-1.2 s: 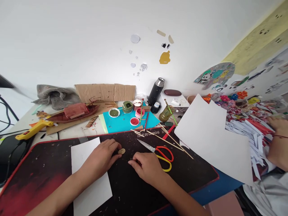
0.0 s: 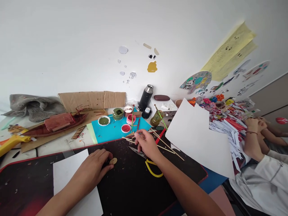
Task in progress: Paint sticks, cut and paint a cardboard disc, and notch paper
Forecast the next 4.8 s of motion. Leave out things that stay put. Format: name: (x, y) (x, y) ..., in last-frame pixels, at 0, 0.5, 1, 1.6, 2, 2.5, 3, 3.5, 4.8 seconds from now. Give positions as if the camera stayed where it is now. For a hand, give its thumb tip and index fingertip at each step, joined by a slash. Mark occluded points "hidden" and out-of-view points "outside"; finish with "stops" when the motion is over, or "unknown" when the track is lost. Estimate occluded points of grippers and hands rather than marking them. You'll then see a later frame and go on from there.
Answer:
green paintbrush with red-stained tip: (132, 118) (132, 118) (132, 117) (121, 137) (119, 140) (131, 126) (134, 117) stops
right hand: (133, 132)/(135, 136) (132, 120)/(131, 129) (126, 123)/(130, 130) (123, 153)/(128, 156) (121, 156)/(127, 159) (126, 143)/(132, 147) (129, 124)/(132, 130) (129, 121)/(131, 130) (168, 121)/(159, 123)

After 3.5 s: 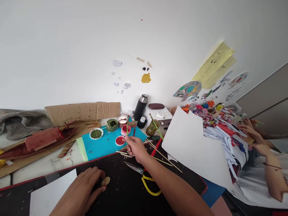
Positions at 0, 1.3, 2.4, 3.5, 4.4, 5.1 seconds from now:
thin green paintbrush with dark tip: (156, 127) (156, 128) (128, 145) (102, 170) (163, 119) (160, 118)
left hand: (105, 183)/(103, 183) (105, 183)/(102, 180) (103, 185)/(103, 183) (99, 174)/(100, 173) (149, 136)/(145, 124) (153, 131)/(149, 121)
right hand: (124, 134)/(126, 142) (164, 131)/(155, 134) (137, 150)/(135, 159) (114, 166)/(104, 171) (163, 117)/(160, 123) (157, 116)/(156, 124)

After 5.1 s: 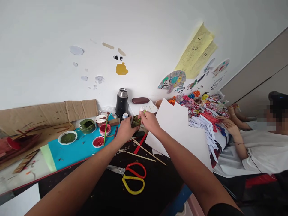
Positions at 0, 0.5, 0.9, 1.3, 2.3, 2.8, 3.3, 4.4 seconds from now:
thin green paintbrush with dark tip: (143, 113) (142, 113) (135, 114) (137, 114) (135, 115) (135, 114) (134, 114) (140, 115)
left hand: (137, 127)/(133, 117) (134, 126)/(131, 121) stops
right hand: (138, 111)/(139, 120) (137, 112)/(137, 120) (133, 114)/(134, 121) (134, 113)/(134, 121) (132, 114)/(133, 122) (132, 113)/(132, 121) (131, 114)/(132, 120) (140, 107)/(139, 116)

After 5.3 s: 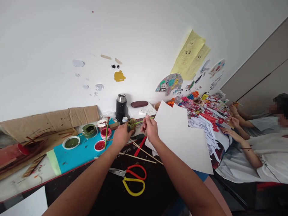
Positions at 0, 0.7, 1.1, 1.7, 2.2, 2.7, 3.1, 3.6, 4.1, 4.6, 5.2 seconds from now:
right hand: (145, 113)/(143, 122) (146, 117)/(143, 124) (147, 118)/(143, 124) (147, 119)/(142, 126) (145, 120)/(142, 124) (143, 121)/(140, 128) (143, 119)/(140, 128) (140, 123)/(139, 126) (141, 123)/(140, 127) (145, 120)/(141, 125) (147, 117)/(142, 124)

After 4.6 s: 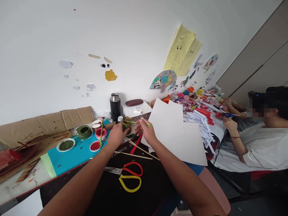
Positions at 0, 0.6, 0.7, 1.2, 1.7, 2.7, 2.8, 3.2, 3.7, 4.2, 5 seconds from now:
thin green paintbrush with dark tip: (137, 124) (137, 123) (138, 122) (137, 124) (138, 123) (140, 123) (139, 123) (140, 123) (141, 123) (149, 124) (95, 121)
left hand: (126, 128)/(124, 124) (127, 128)/(124, 124) (127, 128)/(124, 124) (127, 128)/(124, 124) (127, 128)/(124, 124) (127, 128)/(124, 124) (127, 128)/(124, 124) (127, 128)/(124, 123) (126, 129)/(124, 120) (56, 161)/(58, 151) (82, 142)/(78, 132)
right hand: (139, 118)/(136, 123) (141, 115)/(137, 123) (141, 115)/(137, 123) (139, 120)/(137, 124) (140, 117)/(136, 123) (142, 116)/(136, 122) (141, 116)/(135, 122) (141, 117)/(136, 122) (143, 117)/(137, 121) (146, 116)/(141, 121) (88, 116)/(91, 125)

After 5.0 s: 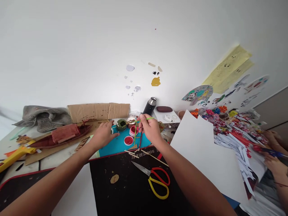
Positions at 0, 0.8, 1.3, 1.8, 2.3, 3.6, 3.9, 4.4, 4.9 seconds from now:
thin green paintbrush with dark tip: (143, 119) (130, 120) (131, 120) (132, 119) (136, 117) (132, 121) (134, 119) (141, 119) (143, 136)
left hand: (117, 132)/(115, 123) (120, 131)/(118, 120) (121, 130)/(119, 121) (121, 130)/(120, 120) (121, 130)/(119, 119) (121, 130)/(120, 118) (117, 130)/(113, 118) (111, 176)/(110, 166) (114, 181)/(114, 177)
right hand: (140, 114)/(137, 122) (126, 115)/(126, 124) (126, 116)/(125, 123) (127, 116)/(126, 123) (135, 110)/(133, 119) (128, 115)/(128, 123) (132, 113)/(130, 122) (142, 111)/(137, 119) (151, 126)/(146, 135)

